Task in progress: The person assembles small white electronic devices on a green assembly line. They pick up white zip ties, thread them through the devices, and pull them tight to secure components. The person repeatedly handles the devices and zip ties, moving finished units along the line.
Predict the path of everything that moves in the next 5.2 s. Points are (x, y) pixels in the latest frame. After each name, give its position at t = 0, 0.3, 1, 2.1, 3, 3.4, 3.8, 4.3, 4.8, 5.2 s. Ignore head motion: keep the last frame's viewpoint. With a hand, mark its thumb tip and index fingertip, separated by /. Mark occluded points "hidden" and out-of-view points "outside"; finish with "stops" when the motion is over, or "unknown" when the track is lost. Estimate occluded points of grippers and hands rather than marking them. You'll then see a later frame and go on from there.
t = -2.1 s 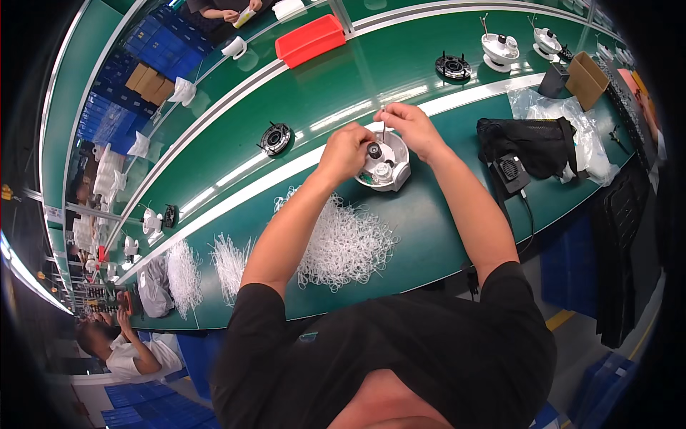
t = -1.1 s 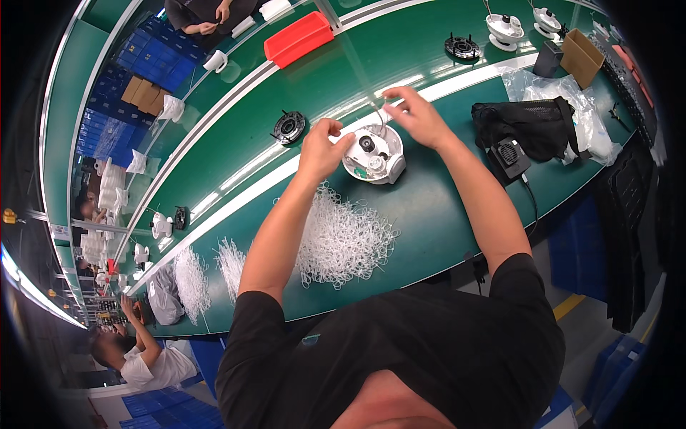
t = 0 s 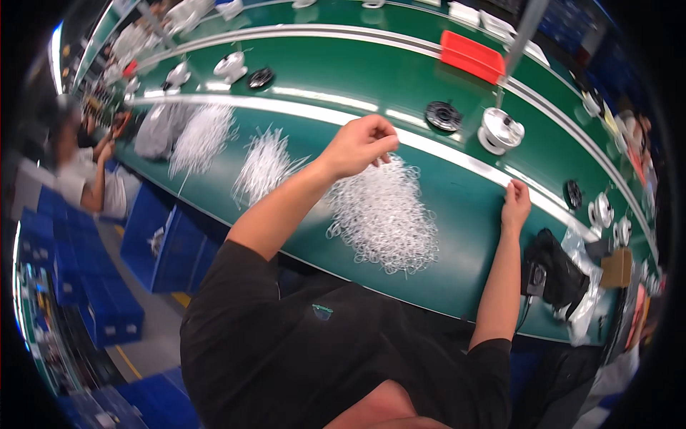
left hand: (396, 140)/(393, 140) (317, 203)/(317, 204) (323, 212)/(322, 212) (335, 125)/(335, 126) (362, 174)/(363, 170) (353, 167)/(355, 164) (358, 171)/(358, 169) (359, 178)/(360, 172) (309, 141)/(303, 139) (289, 140)/(285, 140)
right hand: (511, 184)/(511, 182) (514, 186)/(515, 185) (508, 198)/(510, 197) (489, 180)/(491, 175) (373, 170)/(377, 161) (368, 174)/(368, 171) (368, 176)/(370, 171) (367, 177)/(369, 172) (386, 180)/(391, 178) (392, 181)/(397, 180)

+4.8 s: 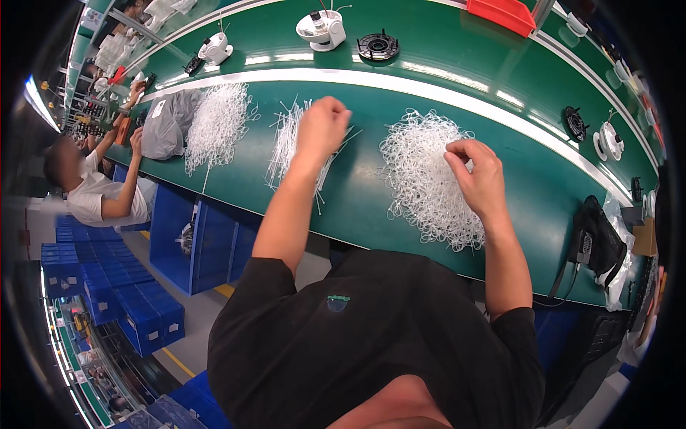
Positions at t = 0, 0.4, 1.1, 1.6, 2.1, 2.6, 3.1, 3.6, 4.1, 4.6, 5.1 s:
white zip tie: hidden hidden (398, 136) (400, 149) (416, 138) (410, 141) (416, 149) hidden hidden hidden hidden
white zip tie: hidden hidden hidden hidden hidden hidden hidden hidden (327, 93) (406, 135) (406, 134)
left hand: (348, 112)/(340, 110) (320, 111)/(315, 112) (390, 125)/(389, 117) (397, 137)/(395, 128) (407, 145)/(404, 138) (401, 138)/(400, 131) (410, 154)/(411, 152) (317, 113)/(312, 114) (330, 93)/(326, 96) (396, 130)/(397, 125) (396, 129)/(396, 125)
right hand: (450, 155)/(454, 152) (455, 155)/(459, 153) (406, 152)/(410, 145) (406, 164)/(407, 159) (426, 140)/(431, 126) (420, 148)/(420, 142) (420, 150)/(425, 145) (454, 155)/(458, 149) (436, 150)/(443, 141) (415, 141)/(422, 128) (416, 142)/(416, 136)

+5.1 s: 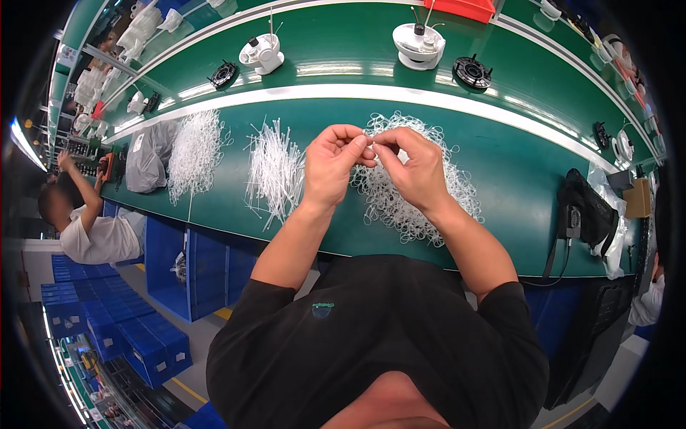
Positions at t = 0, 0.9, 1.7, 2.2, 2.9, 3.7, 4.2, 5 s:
white zip tie: hidden hidden (313, 112) (383, 136) (390, 135) (389, 141) (398, 147) (414, 156)
left hand: (362, 137)/(361, 133) (297, 124)/(289, 125) (304, 102)/(306, 106) (370, 134)/(372, 129) (374, 138)/(375, 135) (379, 140)/(380, 135) (393, 150)/(393, 145) (410, 155)/(410, 150)
right hand: (381, 147)/(380, 142) (417, 145)/(421, 140) (391, 149)/(397, 135) (392, 140)/(397, 128) (397, 141)/(403, 127) (400, 147)/(398, 140) (403, 149)/(407, 139) (453, 115)/(457, 97)

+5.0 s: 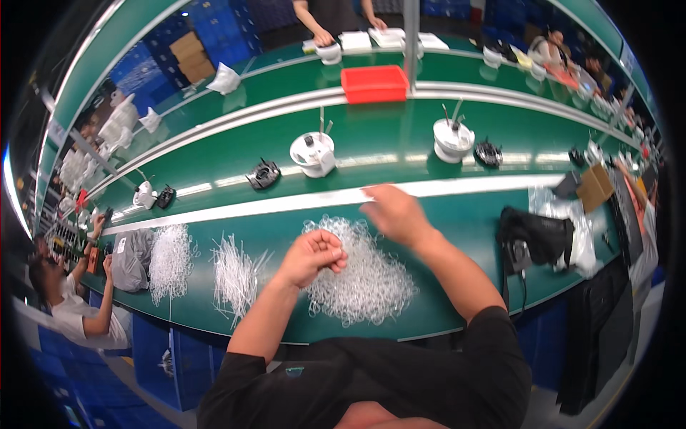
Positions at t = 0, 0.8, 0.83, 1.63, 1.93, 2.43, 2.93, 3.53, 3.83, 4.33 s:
white round device housing with wires: (453, 139) (452, 196) (454, 202) (439, 237) stops
white zip tie: (341, 251) (376, 240) (383, 235) hidden hidden (425, 185) (432, 197) (438, 214) hidden hidden
left hand: (337, 251)/(337, 247) (366, 250)/(371, 248) (374, 240)/(379, 240) (421, 226)/(417, 225) (421, 224)/(416, 222) (421, 187)/(419, 179) (430, 200)/(430, 195) (434, 217)/(430, 214) (433, 222)/(432, 218) (430, 216)/(427, 211)
right hand: (369, 208)/(366, 192) (449, 211)/(449, 207) (448, 217)/(447, 213) (439, 203)/(435, 202) (438, 202)/(434, 205) (437, 199)/(429, 202) (437, 204)/(431, 206) (448, 196)/(443, 199) (452, 210)/(449, 211) (450, 225)/(448, 219)

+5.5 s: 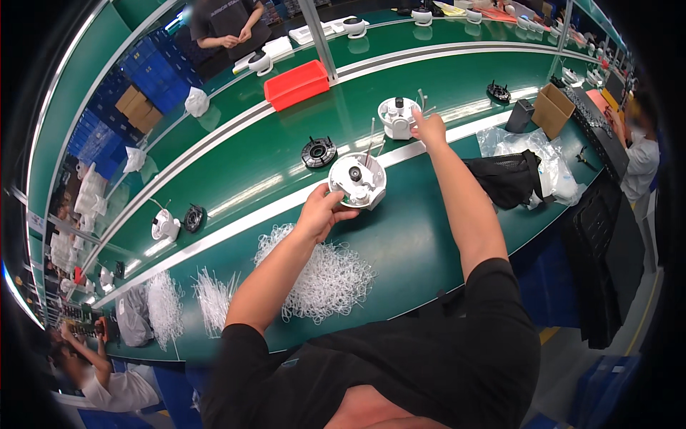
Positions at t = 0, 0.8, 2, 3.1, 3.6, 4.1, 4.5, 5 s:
white round device housing with wires: (357, 180) (478, 100) stops
white round device housing with wires: (399, 118) (358, 221) (365, 221) (361, 220) (363, 221) stops
white zip tie: hidden hidden (340, 176) (361, 189) (362, 189) (360, 193) hidden hidden
left hand: (341, 191)/(345, 184) (329, 207)/(324, 209) (335, 178)/(333, 173) (358, 196)/(355, 194) (359, 200)/(354, 200) (357, 202)/(351, 200) (346, 199)/(342, 199) (347, 211)/(349, 209)
right hand: (416, 111)/(419, 121) (394, 174)/(388, 174) (365, 185)/(358, 183) (368, 172)/(364, 175) (373, 200)/(370, 192) (370, 199)/(366, 192) (375, 199)/(373, 192) (394, 165)/(391, 160)

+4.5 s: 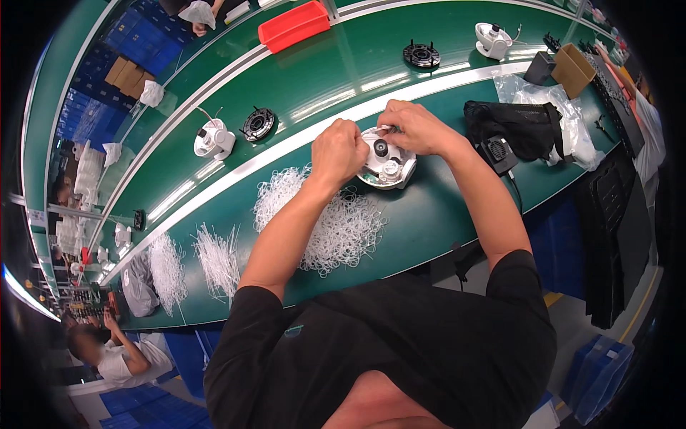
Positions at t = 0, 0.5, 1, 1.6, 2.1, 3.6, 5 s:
white round device housing with wires: (386, 159) (387, 159) (330, 72) (353, 67) stops
white round device housing with wires: (213, 139) (213, 139) (213, 139) (213, 139) (213, 139) (311, 104) (370, 145)
left hand: (358, 140)/(355, 139) (360, 152)/(362, 151) (320, 79)/(321, 86) (354, 191)/(352, 182) (352, 184)/(351, 175) (306, 116)/(310, 118) (353, 107)/(349, 100)
right hand: (391, 139)/(389, 132) (411, 104)/(407, 100) (405, 116)/(406, 110) (403, 120)/(402, 117) (403, 122)/(403, 119) (383, 105)/(381, 102) (368, 115)/(367, 123)

